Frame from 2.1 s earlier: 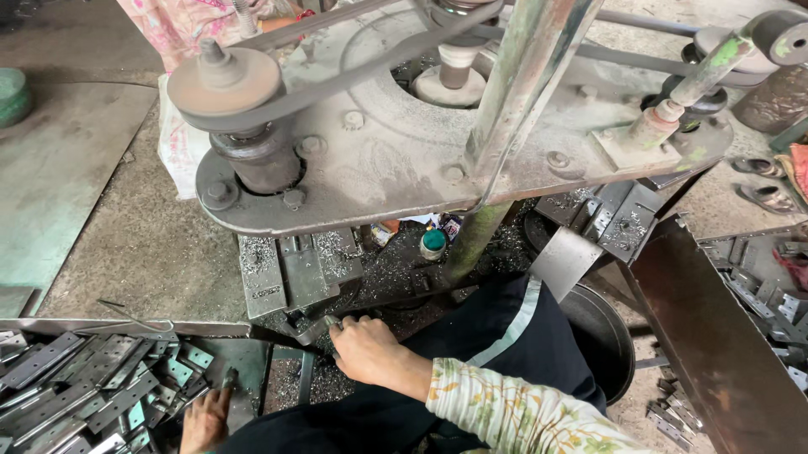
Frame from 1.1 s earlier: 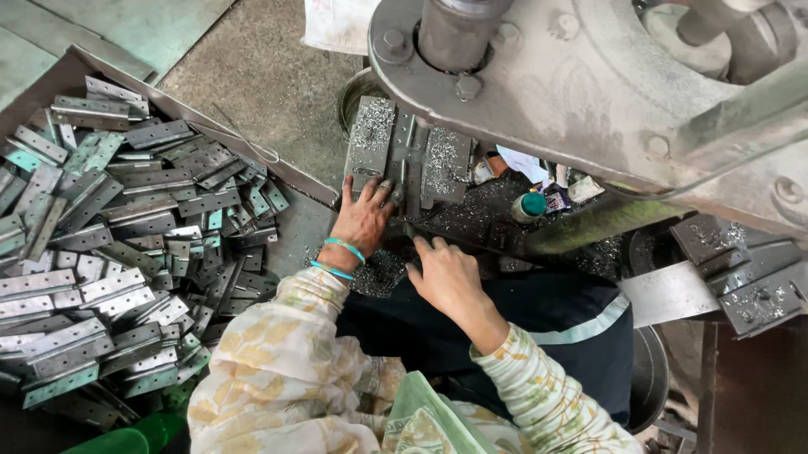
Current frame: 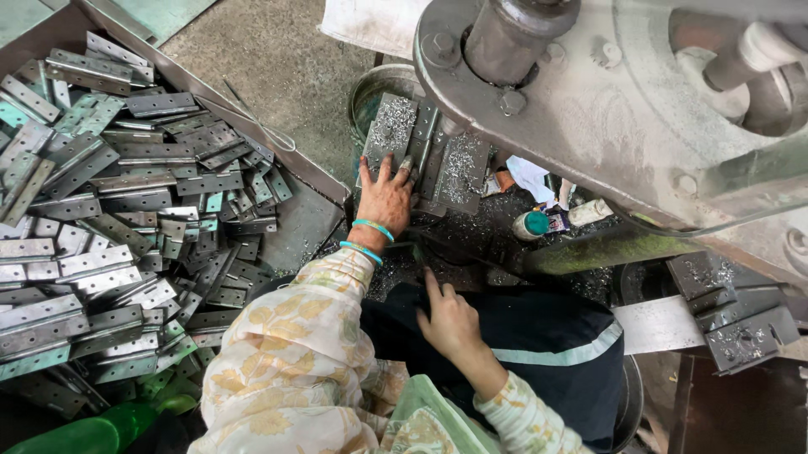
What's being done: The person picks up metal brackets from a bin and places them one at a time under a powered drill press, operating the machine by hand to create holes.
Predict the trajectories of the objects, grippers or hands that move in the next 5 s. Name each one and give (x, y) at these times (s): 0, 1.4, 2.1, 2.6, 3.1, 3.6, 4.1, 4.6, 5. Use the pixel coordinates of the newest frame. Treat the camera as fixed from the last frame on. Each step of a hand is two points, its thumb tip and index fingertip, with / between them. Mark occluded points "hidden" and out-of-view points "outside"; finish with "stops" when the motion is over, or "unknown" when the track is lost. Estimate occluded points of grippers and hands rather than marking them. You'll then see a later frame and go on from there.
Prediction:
dark drill press lever handle: (427, 272) (426, 263) (426, 278) (423, 269) (423, 256) (422, 255) (422, 280) (415, 261) (425, 274)
left hand: (408, 197)/(409, 179) (417, 182)/(418, 164) (416, 186)/(418, 171) (413, 173)/(416, 161) (412, 180)/(409, 161) (410, 179)/(407, 163) (408, 179)/(406, 167) (404, 178)/(403, 160) (405, 175)/(402, 157)
right hand: (418, 313)/(429, 265) (418, 298)/(430, 262) (418, 320)/(428, 276) (417, 305)/(426, 263) (415, 285)/(424, 247) (415, 287)/(422, 248) (416, 318)/(418, 280) (409, 289)/(416, 260) (414, 304)/(424, 278)

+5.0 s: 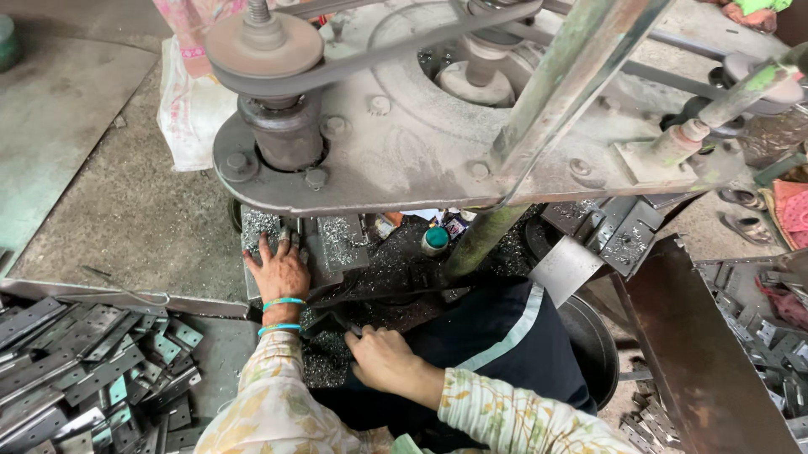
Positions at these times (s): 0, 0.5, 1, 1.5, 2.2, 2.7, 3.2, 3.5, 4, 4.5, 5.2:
steel hinge bracket with holes: (300, 235) (296, 228) (303, 221) (301, 218) (302, 232) (299, 248) (301, 244) (310, 257) (310, 256) (296, 263) (316, 248)
dark drill press lever handle: (353, 333) (352, 331) (346, 328) (345, 324) (345, 326) (339, 323) (342, 326) (343, 321) (345, 315) (362, 326) (362, 326)
left hand: (300, 254)/(291, 239) (302, 250)/(293, 239) (302, 249)/(300, 232) (308, 249)/(303, 240) (307, 260)/(300, 248) (303, 308)/(300, 290) (307, 286)/(298, 259) (315, 303)/(308, 274) (310, 291)/(309, 273) (283, 280)/(274, 268) (293, 256)/(281, 238)
right hand: (355, 365)/(355, 337) (354, 358)/(353, 332) (351, 361)/(353, 333) (349, 357)/(350, 326) (350, 350)/(352, 334) (342, 352)/(346, 332) (343, 354)/(346, 332) (346, 347)/(350, 323) (346, 346)/(350, 320) (344, 291)/(345, 269) (341, 264)/(335, 253)

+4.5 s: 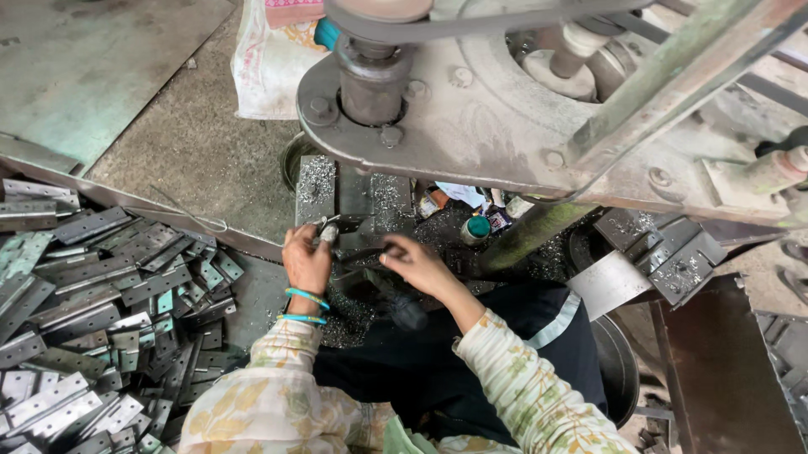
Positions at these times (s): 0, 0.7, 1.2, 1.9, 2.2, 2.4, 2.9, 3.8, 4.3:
steel hinge bracket with holes: (341, 223) (363, 212) (354, 205) (351, 204) (350, 202) (349, 201) (348, 195) (348, 182) (341, 181)
dark drill press lever handle: (395, 299) (395, 299) (374, 283) (374, 287) (381, 306) (370, 293) (377, 309) (368, 305) hidden
left hand: (327, 237)/(319, 224) (339, 216)/(331, 197) (352, 236)/(351, 222) (348, 235)/(347, 224) (348, 237)/(346, 225) (347, 232)/(346, 218) (348, 228)/(346, 216) (349, 220)/(347, 209) (335, 218)/(332, 202)
right hand: (382, 259)/(386, 238) (384, 232)/(380, 220) (373, 306)/(370, 266) (376, 317)/(377, 277) (384, 343)/(382, 303) (377, 320)/(376, 295) (378, 347)/(380, 320) (373, 330)/(375, 304) (374, 333)/(374, 303)

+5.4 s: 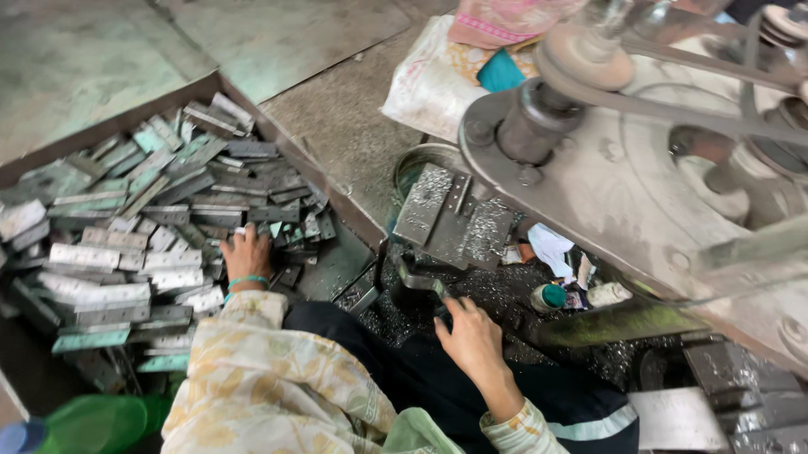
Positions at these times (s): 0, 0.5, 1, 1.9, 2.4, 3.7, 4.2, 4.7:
steel hinge bracket with holes: (461, 193) (461, 193) (461, 193) (461, 193) (461, 193) (458, 175) (456, 168) (457, 165)
steel hinge bracket with holes: (249, 235) (268, 248) (278, 223) (445, 225) (448, 219) (448, 212) (449, 210) (450, 205)
dark drill press lever handle: (441, 291) (450, 292) (446, 290) (446, 292) (439, 289) (438, 297) (438, 318) (434, 302)
left hand: (262, 247)/(264, 236) (275, 266)/(283, 253) (285, 239)/(289, 228) (427, 264)/(440, 254) (433, 247)/(437, 230) (434, 240)/(435, 231) (438, 236)/(437, 227) (438, 233)/(441, 222)
right hand: (437, 319)/(446, 298) (436, 320)/(448, 301) (431, 321)/(445, 305) (429, 314)/(440, 295) (424, 319)/(439, 286) (430, 324)/(436, 298) (427, 348)/(432, 325) (428, 325)/(437, 303)

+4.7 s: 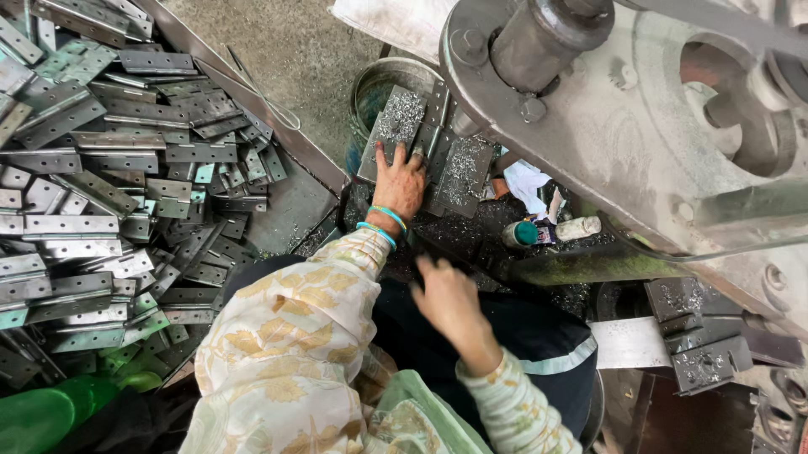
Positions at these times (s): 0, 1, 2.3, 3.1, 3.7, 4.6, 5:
steel hinge bracket with holes: (432, 146) (433, 146) (435, 135) (426, 144) (412, 171) (421, 188) (447, 186)
left hand: (419, 180)/(421, 167) (418, 179)/(419, 167) (415, 176)/(420, 158) (414, 162)/(417, 146) (396, 215)/(400, 194) (396, 185)/(395, 171) (408, 182)/(411, 164)
right hand: (415, 285)/(423, 261) (409, 307)/(415, 289) (410, 294)/(420, 276) (406, 305)/(413, 289) (402, 282)/(413, 271) (442, 230)/(456, 209) (461, 207)/(471, 189)

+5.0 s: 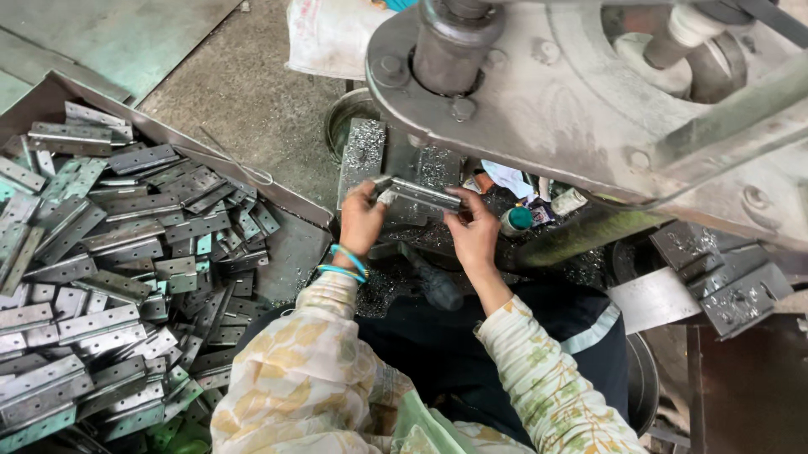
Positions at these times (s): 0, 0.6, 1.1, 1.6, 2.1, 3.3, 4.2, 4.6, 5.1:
steel hinge bracket with holes: (420, 195) (402, 181) (398, 175) (397, 172) (396, 162) (399, 153) (396, 144) stops
dark drill press lever handle: (429, 276) (429, 276) (413, 271) (416, 281) (415, 267) (419, 270) (415, 274) (414, 270) (417, 275)
left hand: (382, 200)/(382, 183) (392, 215)/(393, 195) (390, 205)/(391, 186) (391, 204)/(389, 192) (391, 194)/(390, 181) (392, 183)/(393, 170) stops
right hand: (438, 212)/(443, 192) (405, 276)/(408, 246) (405, 307)/(412, 262) (411, 319)/(416, 275) (410, 303)/(413, 255) (417, 307)/(417, 263) (409, 311)/(415, 268) (409, 307)/(413, 264) (419, 304)/(420, 271)

